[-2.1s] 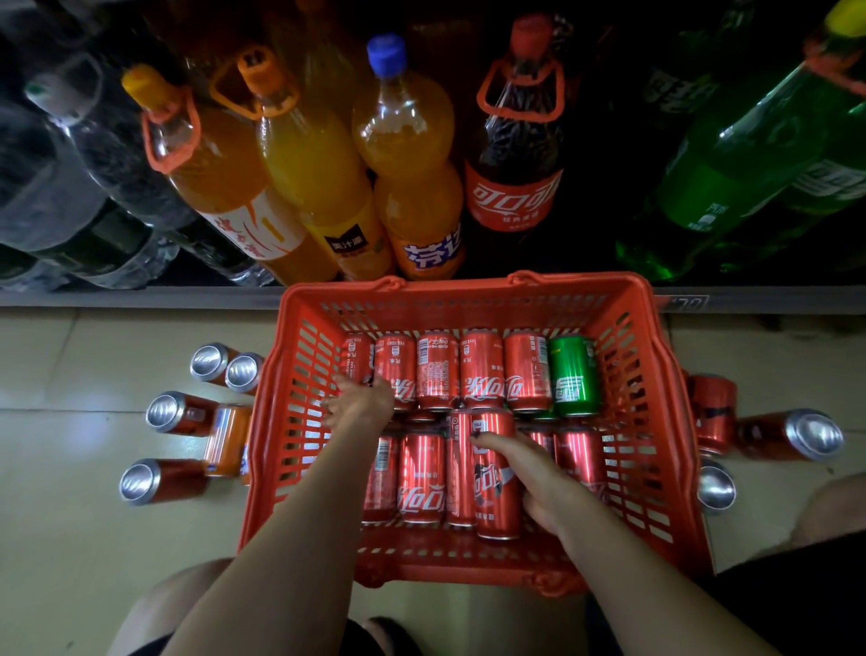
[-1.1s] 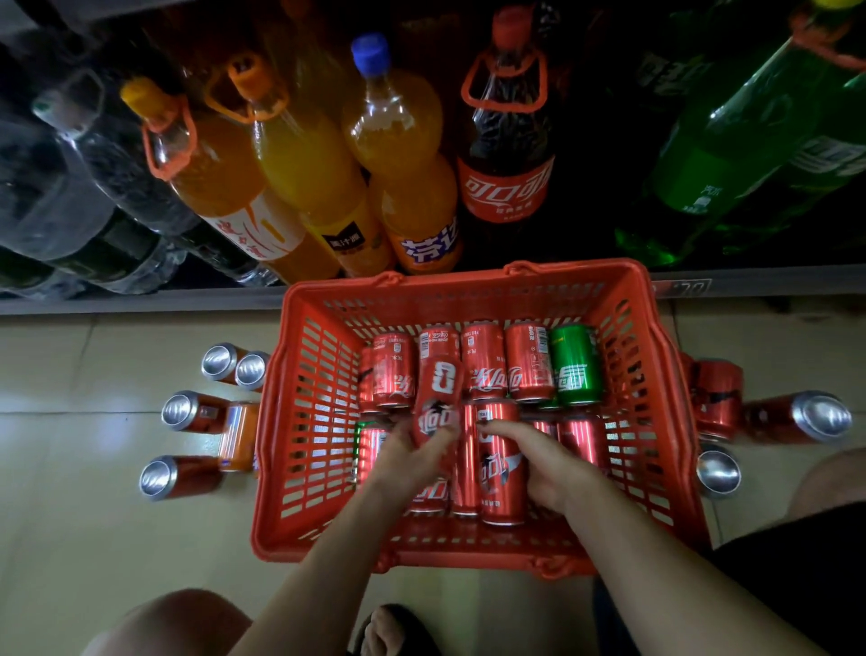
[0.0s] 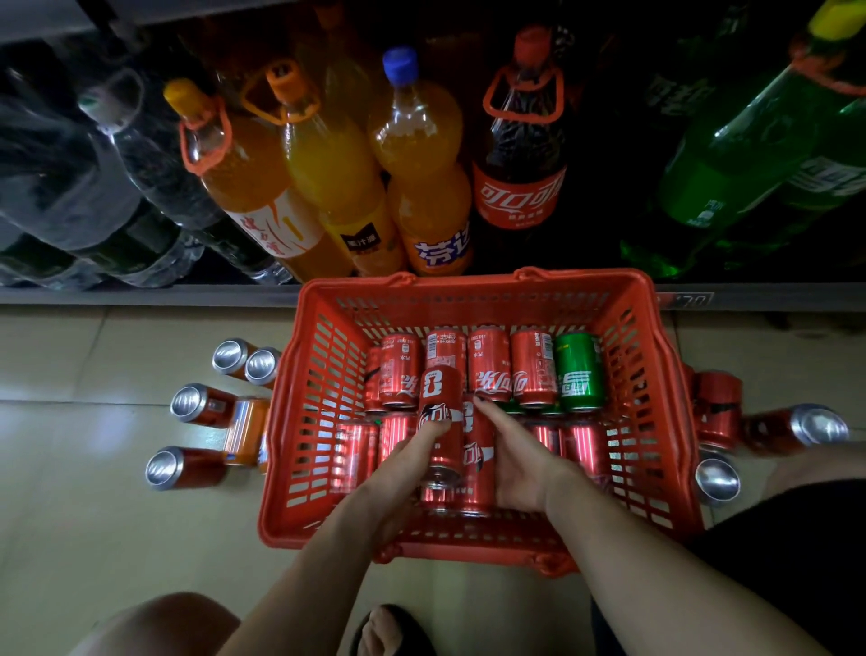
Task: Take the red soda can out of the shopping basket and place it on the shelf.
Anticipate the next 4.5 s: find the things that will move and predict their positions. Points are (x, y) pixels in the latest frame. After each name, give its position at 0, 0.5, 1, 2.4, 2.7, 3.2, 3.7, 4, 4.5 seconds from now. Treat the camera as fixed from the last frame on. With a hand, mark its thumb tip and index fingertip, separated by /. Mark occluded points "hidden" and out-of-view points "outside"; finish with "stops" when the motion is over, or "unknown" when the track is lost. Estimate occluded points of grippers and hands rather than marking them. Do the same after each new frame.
left hand: (452, 420)/(465, 441) (454, 415)/(445, 417) (455, 432)/(434, 403) unknown

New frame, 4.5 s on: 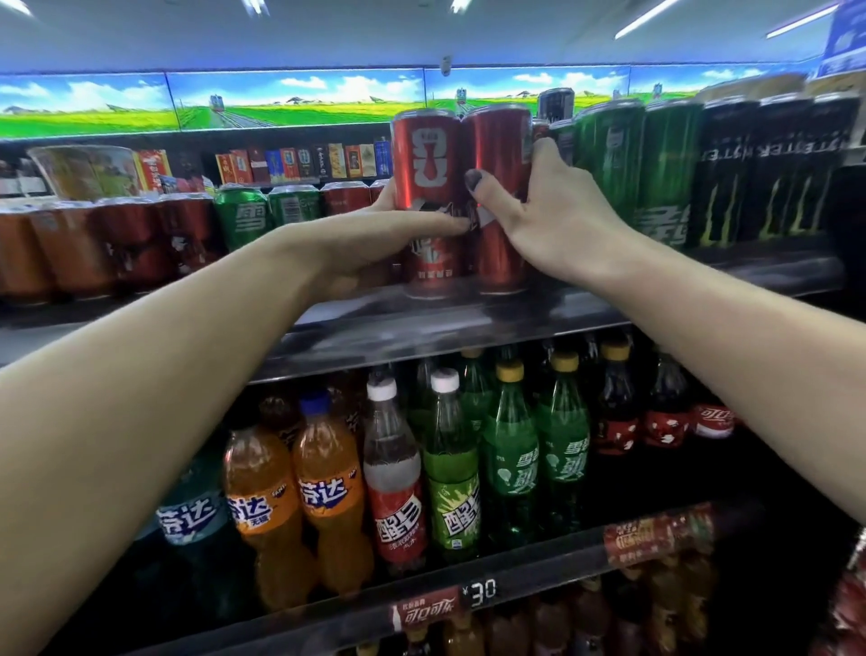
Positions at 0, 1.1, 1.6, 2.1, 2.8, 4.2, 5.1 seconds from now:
tall red cola can: (430, 200) (486, 200) (484, 200) (486, 198) hidden hidden hidden
tall red cola can: (499, 197) (551, 190) (552, 185) (554, 186) hidden hidden hidden
left hand: (473, 235)/(451, 191) (474, 105)/(503, 183) (440, 102)/(518, 173) (444, 77)/(481, 184) (356, 624)/(366, 641) outside outside
right hand: (474, 167)/(527, 163) (547, 206)/(567, 119) (523, 227)/(558, 145) (519, 256)/(543, 176) (403, 641)/(398, 586) outside outside

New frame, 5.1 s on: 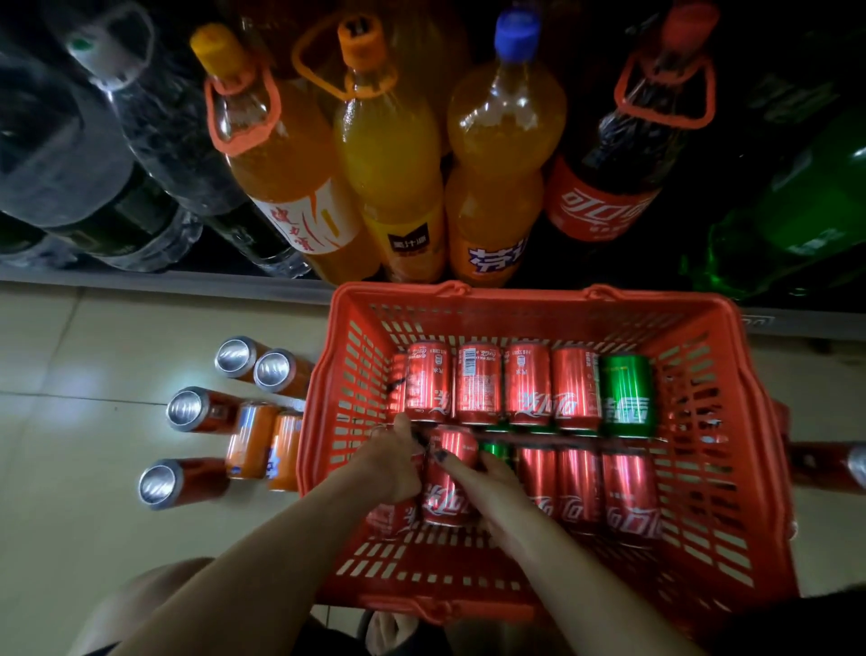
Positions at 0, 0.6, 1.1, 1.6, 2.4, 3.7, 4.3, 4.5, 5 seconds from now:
short red cola can: (394, 500) (431, 390) (433, 372) (431, 376) (476, 396) hidden hidden hidden hidden
short red cola can: (451, 476) (494, 382) (485, 382) (488, 372) (524, 399) hidden hidden hidden hidden
left hand: (420, 480)/(411, 429) (450, 384)/(419, 365) (459, 349)/(422, 345) (463, 353)/(412, 344) (491, 382)/(453, 341) unknown
right hand: (432, 455)/(440, 457) (479, 360)/(492, 369) (472, 353)/(488, 356) (478, 335)/(471, 359) (503, 374)/(476, 373) unknown

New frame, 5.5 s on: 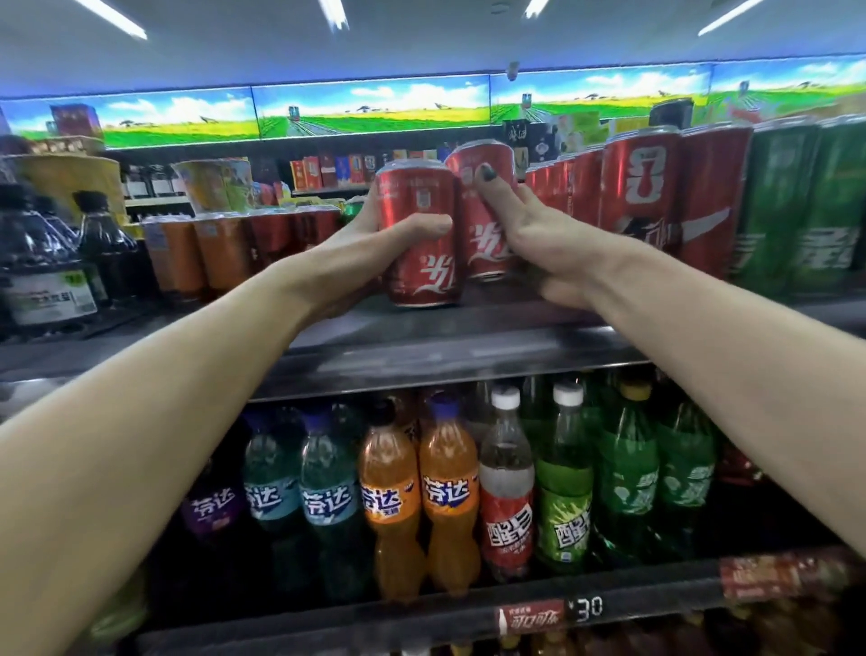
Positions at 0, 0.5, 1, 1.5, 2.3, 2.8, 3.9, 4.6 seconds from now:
short red cola can: (418, 234) (429, 249) (418, 254) (440, 248) (464, 243) (473, 244) (485, 250) hidden
short red cola can: (483, 210) (494, 243) (484, 247) (516, 229) (519, 225) (526, 217) (542, 224) hidden
left hand: (465, 235)/(435, 201) (461, 250)/(436, 191) (448, 254)/(415, 201) (476, 253)/(433, 221) (518, 233)/(465, 239) (481, 261)/(456, 256) (460, 300)/(458, 270) outside
right hand: (454, 161)/(470, 191) (469, 209)/(476, 235) (495, 239)/(498, 209) (506, 269)/(506, 264) (506, 265)/(504, 256) (530, 246)/(505, 245) (514, 261)/(518, 273) outside

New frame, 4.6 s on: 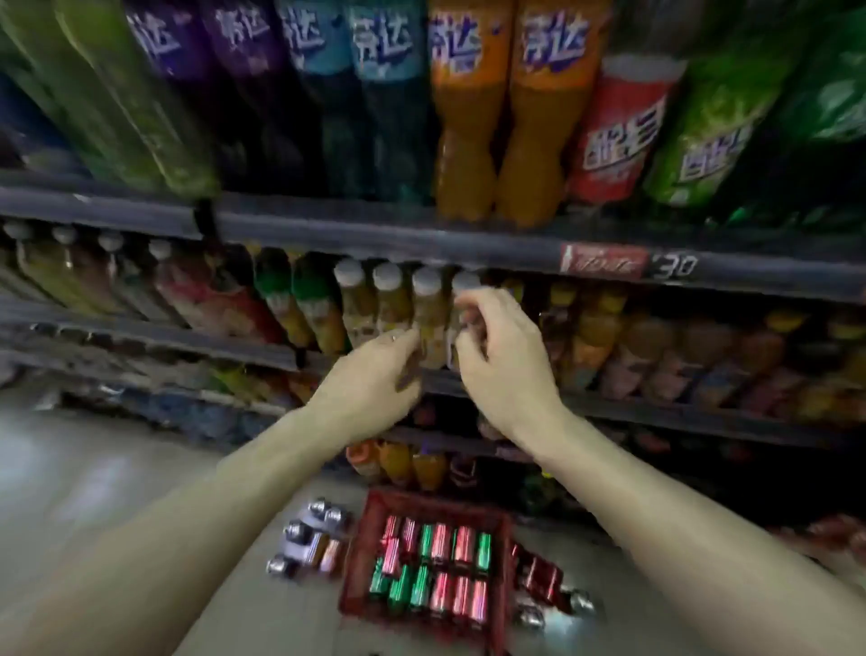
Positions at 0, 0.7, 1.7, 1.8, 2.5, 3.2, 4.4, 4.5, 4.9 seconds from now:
short red cola can: (392, 556) (392, 556) (404, 555) (414, 548) (424, 540) (425, 549) (368, 414) (355, 349) hidden
short red cola can: (464, 546) (464, 546) (456, 551) (456, 551) (451, 546) (447, 552) (446, 420) (465, 354) hidden
left hand: (421, 377)/(416, 363) (387, 558)/(379, 542) (416, 555)/(408, 549) (423, 547)/(416, 542) (437, 536)/(428, 527) (439, 543)/(434, 542) (406, 434)/(400, 354) (411, 356)/(407, 260) unknown
right hand: (467, 323)/(454, 302) (436, 561)/(437, 561) (452, 546)/(465, 540) (452, 542)/(465, 540) (447, 535)/(449, 538) (443, 543)/(438, 546) (414, 438)/(437, 373) (414, 377)/(449, 288) unknown

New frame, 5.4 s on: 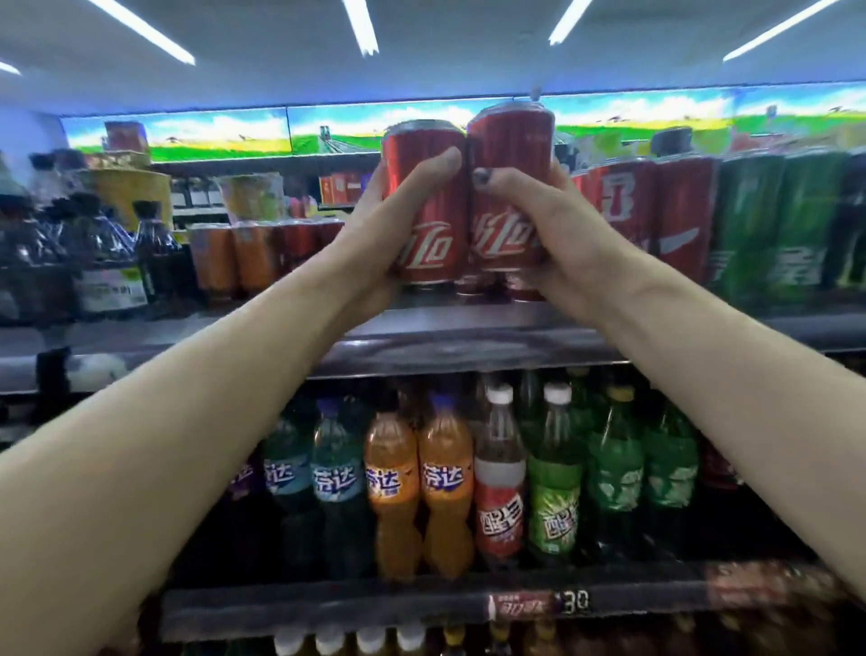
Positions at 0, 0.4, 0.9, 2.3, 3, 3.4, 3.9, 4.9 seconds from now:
short red cola can: (426, 203) (439, 229) (433, 249) (484, 254) (487, 253) (485, 254) (491, 320) hidden
short red cola can: (510, 187) (503, 219) (506, 240) (545, 245) (551, 242) (552, 244) hidden hidden
left hand: (457, 173)/(447, 170) (466, 194)/(475, 218) (469, 226)/(456, 230) (529, 265)/(487, 242) (503, 256)/(479, 228) (507, 255)/(460, 225) (433, 457)/(419, 438) outside
right hand: (467, 186)/(477, 169) (462, 218)/(490, 197) (464, 245)/(499, 217) (530, 262)/(523, 234) (540, 267)/(537, 250) (540, 266)/(537, 256) (471, 490)/(466, 473) outside

